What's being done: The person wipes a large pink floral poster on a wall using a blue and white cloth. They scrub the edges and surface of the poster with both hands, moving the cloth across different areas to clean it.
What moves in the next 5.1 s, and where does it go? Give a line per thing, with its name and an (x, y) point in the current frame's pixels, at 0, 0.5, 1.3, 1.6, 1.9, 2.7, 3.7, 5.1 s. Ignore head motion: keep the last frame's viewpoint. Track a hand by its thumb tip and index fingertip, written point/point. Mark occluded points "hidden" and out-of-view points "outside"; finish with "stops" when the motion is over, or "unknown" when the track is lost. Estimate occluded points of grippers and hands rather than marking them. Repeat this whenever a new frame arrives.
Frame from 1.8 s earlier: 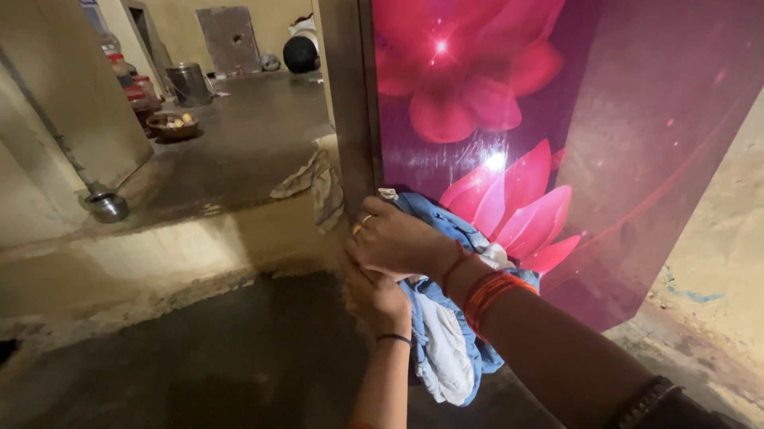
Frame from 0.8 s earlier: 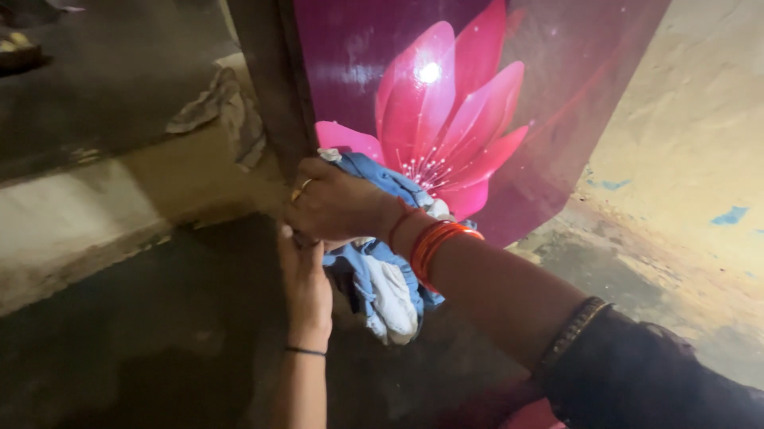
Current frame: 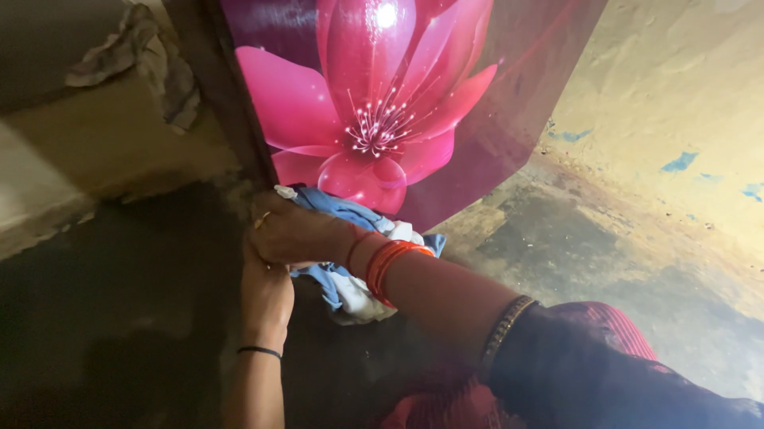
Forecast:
blue and white cloth: (355, 253) (357, 262) (355, 256) (344, 247) (355, 263) (380, 258) (396, 257) (345, 308)
left hand: (280, 248)/(263, 215) (285, 273)/(269, 239) (292, 254)/(264, 225) (295, 232)/(246, 195) (313, 250)/(274, 214) (299, 274)/(296, 264) (377, 288)/(360, 276) (257, 292)/(263, 292)
right hand: (273, 245)/(273, 229) (282, 263)/(292, 253) (283, 244)/(279, 222) (268, 219)/(260, 203) (288, 252)/(274, 228) (348, 270)/(325, 251) (427, 220)/(434, 212) (380, 254)/(368, 256)

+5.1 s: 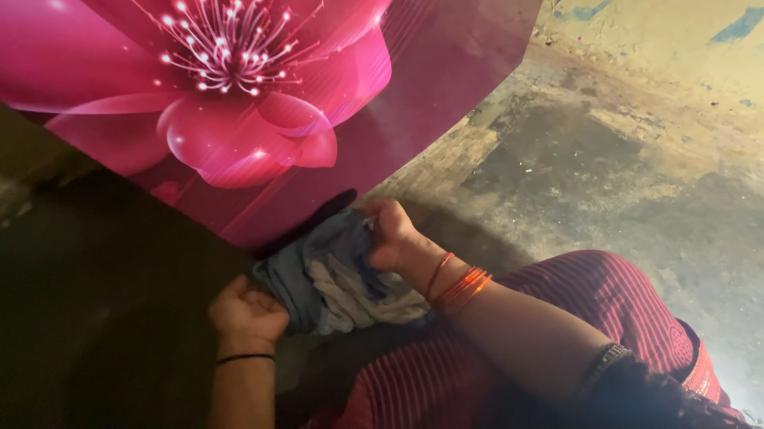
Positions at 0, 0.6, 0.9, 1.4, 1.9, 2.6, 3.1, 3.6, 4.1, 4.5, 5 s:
blue and white cloth: (337, 276) (325, 282) (334, 275) (337, 272) (350, 267) (329, 267) (392, 231) (366, 246) (407, 222) (401, 231) (413, 221)
left hand: (239, 275)/(247, 273) (173, 283)/(239, 256) (193, 282)/(258, 266) (194, 292)/(267, 258) (216, 280)/(286, 251) (185, 284)/(245, 241) (279, 224)/(319, 195) (240, 255)/(282, 217) (308, 209)/(346, 187) (291, 235)/(324, 201) (318, 205)/(358, 183)
right hand: (361, 208)/(347, 214) (335, 230)/(327, 229) (363, 215)/(352, 214) (360, 218)/(357, 216) (373, 204)/(372, 204) (348, 206)/(352, 208) (421, 168)/(421, 167) (383, 180)/(382, 182) (442, 154)/(440, 154) (424, 166)/(420, 164) (444, 156)/(444, 151)

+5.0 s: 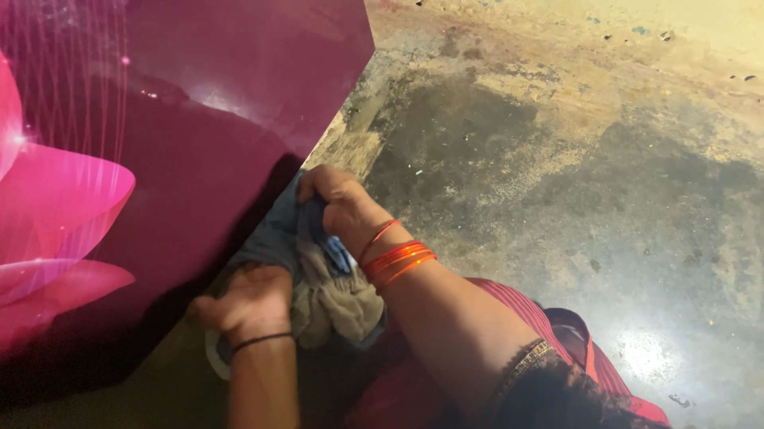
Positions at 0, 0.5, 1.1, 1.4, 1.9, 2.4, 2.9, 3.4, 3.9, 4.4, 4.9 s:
blue and white cloth: (308, 269) (315, 261) (328, 219) (327, 212) (328, 215) (332, 201) (323, 215) (304, 242) (351, 177) (327, 196) (323, 177)
left hand: (192, 306)/(236, 251) (209, 302)/(247, 250) (235, 253)/(268, 207) (239, 253)/(276, 203) (242, 253)/(265, 210) (254, 239)/(289, 187) (233, 245)/(266, 202) (307, 111)/(307, 115) (306, 78)/(292, 72) (272, 71)/(281, 29) (275, 76)/(288, 17)
right hand: (306, 187)/(303, 181) (308, 181)/(306, 176) (315, 148)/(309, 143) (312, 146)/(301, 140) (314, 148)/(307, 143) (318, 131)/(311, 127) (305, 149)/(297, 142) (318, 126)/(324, 129) (345, 94)/(339, 85) (333, 99)/(328, 107) (342, 71)/(335, 66)

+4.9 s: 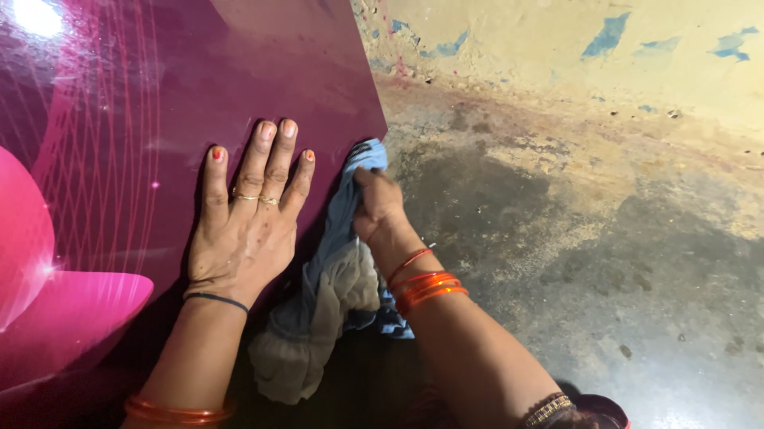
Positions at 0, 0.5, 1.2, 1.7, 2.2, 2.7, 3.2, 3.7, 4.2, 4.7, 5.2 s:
blue and white cloth: (334, 274) (335, 281) (333, 278) (330, 300) (336, 261) (331, 258) (339, 259) (334, 243) (349, 246) (358, 223) (357, 233)
left hand: (290, 197)/(307, 143) (286, 199)/(308, 145) (291, 201)/(306, 148) (294, 206)/(310, 154) (289, 199)/(305, 145) (292, 201)/(310, 148) (288, 205)/(311, 149) (292, 201)/(301, 144) (295, 203)/(307, 151) (302, 200)/(314, 153) (303, 203)/(320, 152)
right hand: (358, 169)/(352, 163) (355, 174)/(337, 173) (354, 170)/(330, 169) (323, 220)/(289, 227) (375, 140)/(349, 135) (319, 168)/(336, 133) (355, 152)/(362, 157) (316, 134)/(336, 102) (366, 115)/(369, 106) (338, 97)/(355, 68) (395, 108)/(382, 113)

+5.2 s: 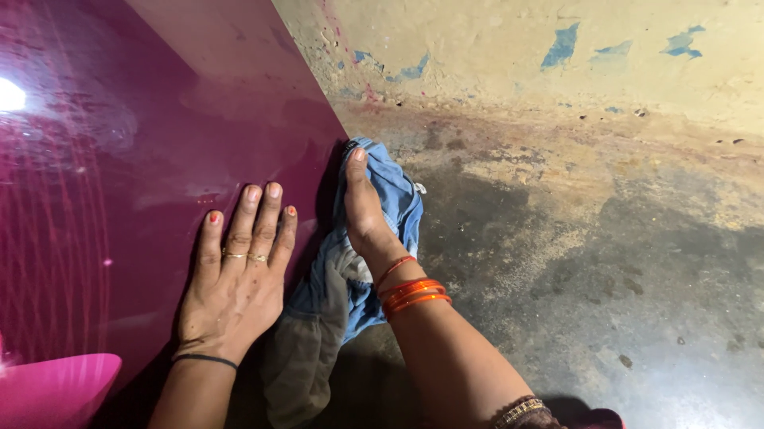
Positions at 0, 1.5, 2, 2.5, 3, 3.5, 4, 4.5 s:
blue and white cloth: (340, 276) (339, 106) (385, 169) (397, 183) (374, 130) (377, 140) (396, 164) (340, 157)
left hand: (277, 258)/(288, 205) (220, 57)/outside (216, 40)/outside outside (219, 34)/outside (202, 44)/outside (205, 14)/outside unknown
right hand: (361, 152)/(352, 155) outside (327, 71)/(310, 97) (357, 113)/(341, 128) outside/(249, 11) (287, 29)/(269, 58) (337, 88)/(330, 106) (300, 34)/(284, 68)

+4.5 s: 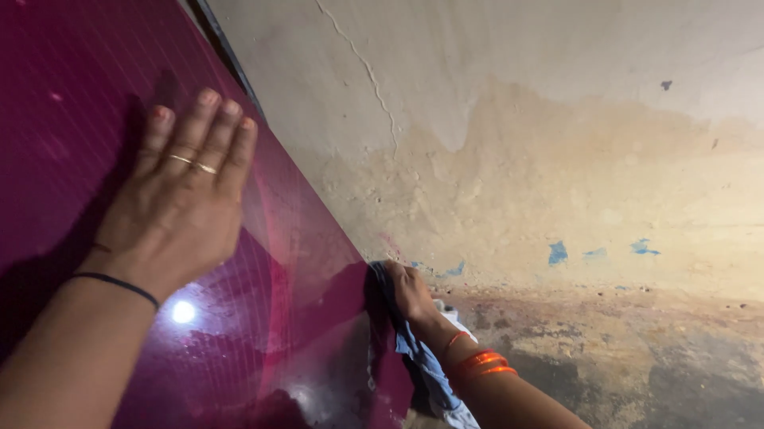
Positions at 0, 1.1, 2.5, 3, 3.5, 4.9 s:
blue and white cloth: (418, 346) (362, 290) (311, 182) (375, 304) (396, 350) (232, 246)
left hand: (229, 178)/(245, 116) (212, 187)/(211, 103) (211, 192)/(209, 110) (215, 189)/(219, 112) (217, 193)/(230, 129) outside
right hand: (392, 264)/(378, 283) (270, 114)/(246, 127) outside (296, 162)/(275, 173) (382, 269)/(366, 281) (69, 178)/(121, 118)

